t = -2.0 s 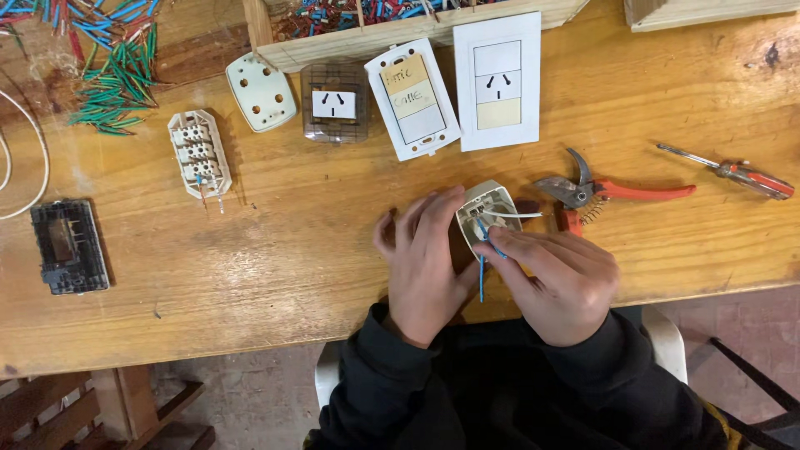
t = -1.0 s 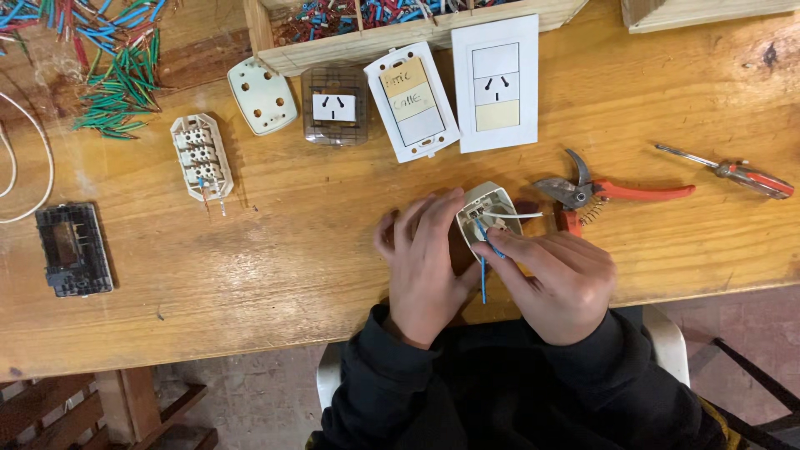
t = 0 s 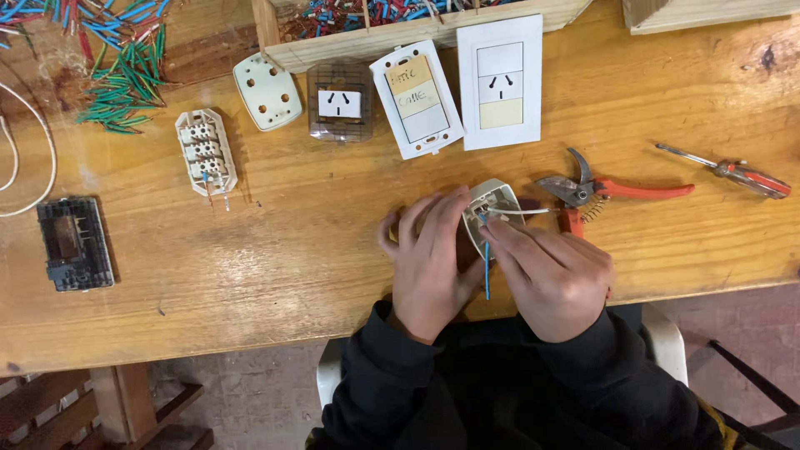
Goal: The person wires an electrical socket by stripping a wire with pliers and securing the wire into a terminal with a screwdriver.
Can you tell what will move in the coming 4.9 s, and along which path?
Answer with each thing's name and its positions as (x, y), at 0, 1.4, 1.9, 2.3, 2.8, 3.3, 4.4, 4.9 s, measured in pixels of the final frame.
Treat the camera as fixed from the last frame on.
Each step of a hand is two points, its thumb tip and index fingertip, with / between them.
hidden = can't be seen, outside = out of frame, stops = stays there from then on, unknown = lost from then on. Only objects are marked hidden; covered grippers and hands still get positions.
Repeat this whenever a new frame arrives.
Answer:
cream socket housing with wires: (492, 214) (472, 224) (310, 230) (288, 191) (274, 167) stops
dark translucent socket: (339, 101) (339, 101) (339, 101) (339, 101) (339, 101) (326, 108) (485, 226) (484, 226)
left hand: (480, 252)/(468, 198) (482, 263)/(444, 195) (333, 271)/(270, 213) (308, 226)/(241, 169) (279, 209)/(243, 189) (268, 297)/(245, 280) (462, 257)/(457, 235) (477, 263)/(465, 223)
right hand: (498, 228)/(487, 226) (553, 255)/(574, 244) (422, 255)/(423, 245) (318, 193)/(318, 187) (311, 189)/(297, 174) (330, 155)/(310, 77) (481, 247)/(518, 236) (499, 250)/(508, 201)

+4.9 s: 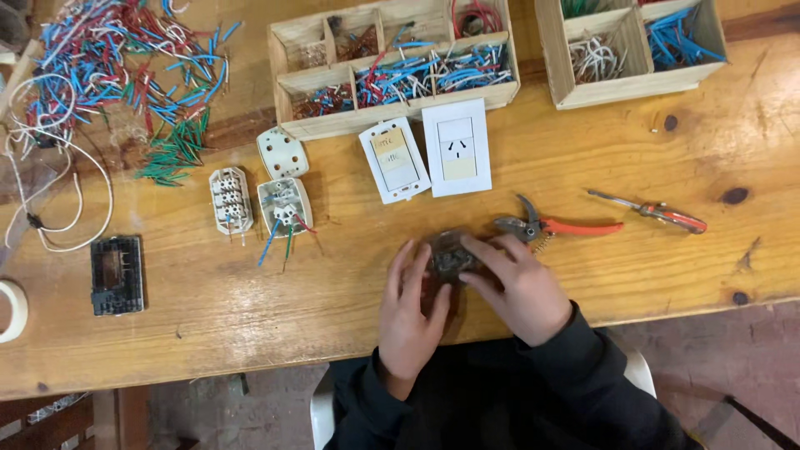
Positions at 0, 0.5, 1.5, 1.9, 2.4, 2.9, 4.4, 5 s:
dark translucent socket: (450, 255) (451, 272) hidden hidden hidden hidden hidden (445, 274)
short green wire: hidden hidden hidden hidden hidden hidden (429, 272) (419, 288)
left hand: (444, 285)/(432, 251) (450, 295)/(438, 265) (512, 179)/(519, 156) (517, 150)/(527, 133) (540, 142)/(544, 127) (516, 211)/(509, 149) (454, 284)/(449, 246) (395, 293)/(393, 268)
right hand: (465, 276)/(469, 235) (459, 288)/(458, 262) outside (556, 11)/outside (557, 3)/(573, 13) (600, 138)/(588, 136) (450, 267)/(449, 263) (477, 317)/(472, 300)

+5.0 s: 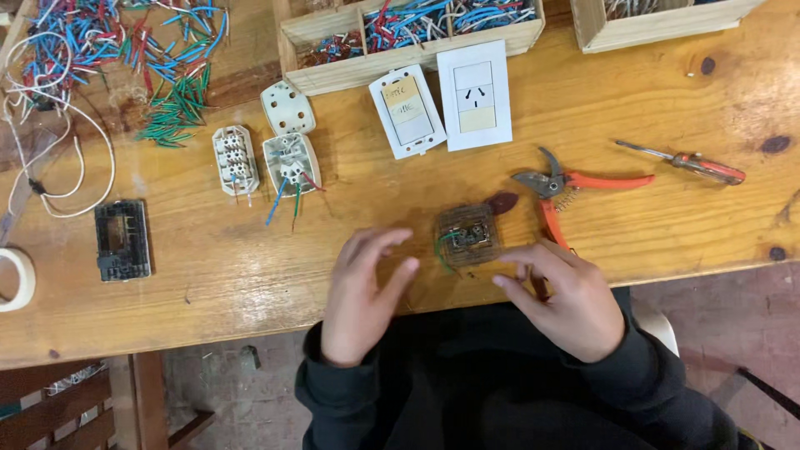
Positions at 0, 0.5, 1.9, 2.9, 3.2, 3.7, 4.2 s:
short green wire: (440, 249) (448, 239) (461, 257) (469, 276) (459, 300) (464, 269) (465, 273)
left hand: (415, 254)/(412, 228) (446, 243)/(441, 243) (461, 274)/(469, 274) (475, 289)/(486, 281) (456, 284)/(481, 278) (470, 279)/(472, 266) (472, 282)/(482, 269)
right hand: (501, 280)/(496, 261) (487, 259)/(482, 236) (457, 255)/(466, 251) (470, 257)/(466, 261) (473, 252)/(469, 256) (470, 255)/(471, 262) (465, 260)/(465, 260)

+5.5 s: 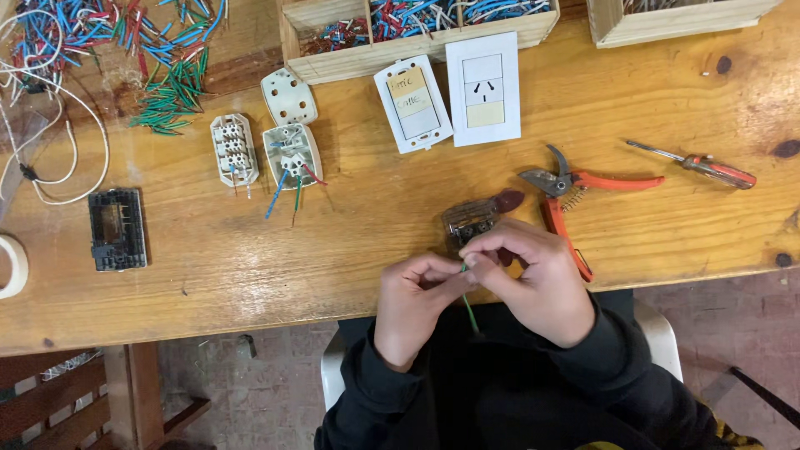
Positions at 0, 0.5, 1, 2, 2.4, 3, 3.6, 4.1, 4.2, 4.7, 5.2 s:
short green wire: (466, 297) (473, 280) (477, 281) (486, 285) (524, 269) (486, 313) (491, 293) (495, 278) (498, 284) (496, 276) (473, 258)
left hand: (476, 277)/(469, 265) (477, 283)/(469, 268) (481, 277)/(477, 271) (475, 274)/(459, 272) (508, 292)/(492, 279) (497, 282)/(504, 296) (489, 281)/(486, 286) (491, 286)/(500, 284) (493, 291)/(505, 302) (503, 285)/(491, 280) (497, 269)/(486, 254)
right hand: (472, 254)/(462, 250) (473, 270)/(497, 219) (476, 263)/(498, 225) (522, 314)/(525, 301) (560, 240)/(549, 244) (510, 272)/(509, 268) (505, 273)/(502, 273) (509, 262)/(510, 265) (510, 266)/(510, 271) (509, 261)/(508, 250) (479, 297)/(472, 293)

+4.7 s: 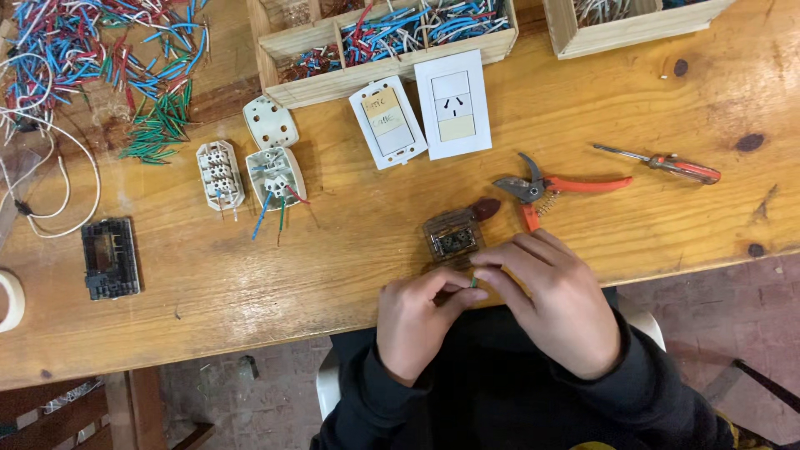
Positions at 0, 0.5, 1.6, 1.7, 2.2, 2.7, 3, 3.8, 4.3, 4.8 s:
dark translucent socket: (454, 238) (454, 238) (427, 227) (427, 228) (429, 224) stops
short green wire: (474, 284) (452, 267) (493, 243) (490, 244) (475, 247) (475, 239) (511, 237) (508, 280) (500, 282) (505, 258)
left hand: (483, 291)/(472, 288) (475, 277)/(465, 263) (442, 246)/(423, 227) (443, 246)/(422, 227) (442, 243)/(419, 222) (439, 242)/(417, 221) (441, 240)/(418, 214) (448, 304)/(448, 302) (450, 302)/(448, 299) (450, 285)/(448, 287)
right hand: (483, 269)/(482, 258) (460, 305)/(453, 301) (462, 237)/(467, 232) (459, 234)/(464, 231) (440, 231)/(446, 233) (448, 231)/(450, 227) (469, 240)/(480, 234) (483, 294)/(485, 282) (481, 294)/(481, 276) (479, 273)/(474, 270)

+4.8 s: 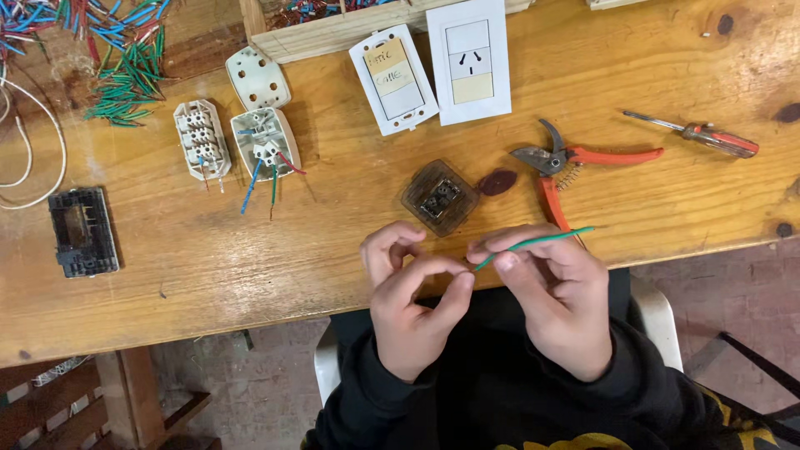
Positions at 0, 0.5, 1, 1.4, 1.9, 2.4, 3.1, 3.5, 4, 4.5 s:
short green wire: (531, 241) (521, 236) (535, 226) (532, 230) (580, 207) (562, 132) (551, 177) (546, 234) stops
left hand: (467, 269)/(465, 272) (460, 264)/(459, 266) (484, 266)/(471, 250) (470, 259)/(471, 257) (429, 208)/(434, 208) outside (494, 218)/(473, 177) (491, 262)/(483, 260) (485, 275)/(481, 271) (481, 273)/(478, 269)
right hand: (502, 258)/(495, 254) (496, 249)/(486, 224) (510, 239)/(505, 227) (504, 243)/(496, 230) (542, 223)/(539, 218) (540, 146)/(536, 143) (521, 200)/(525, 191) (518, 249)/(516, 241) (509, 255)/(507, 251) (515, 258)/(504, 262)

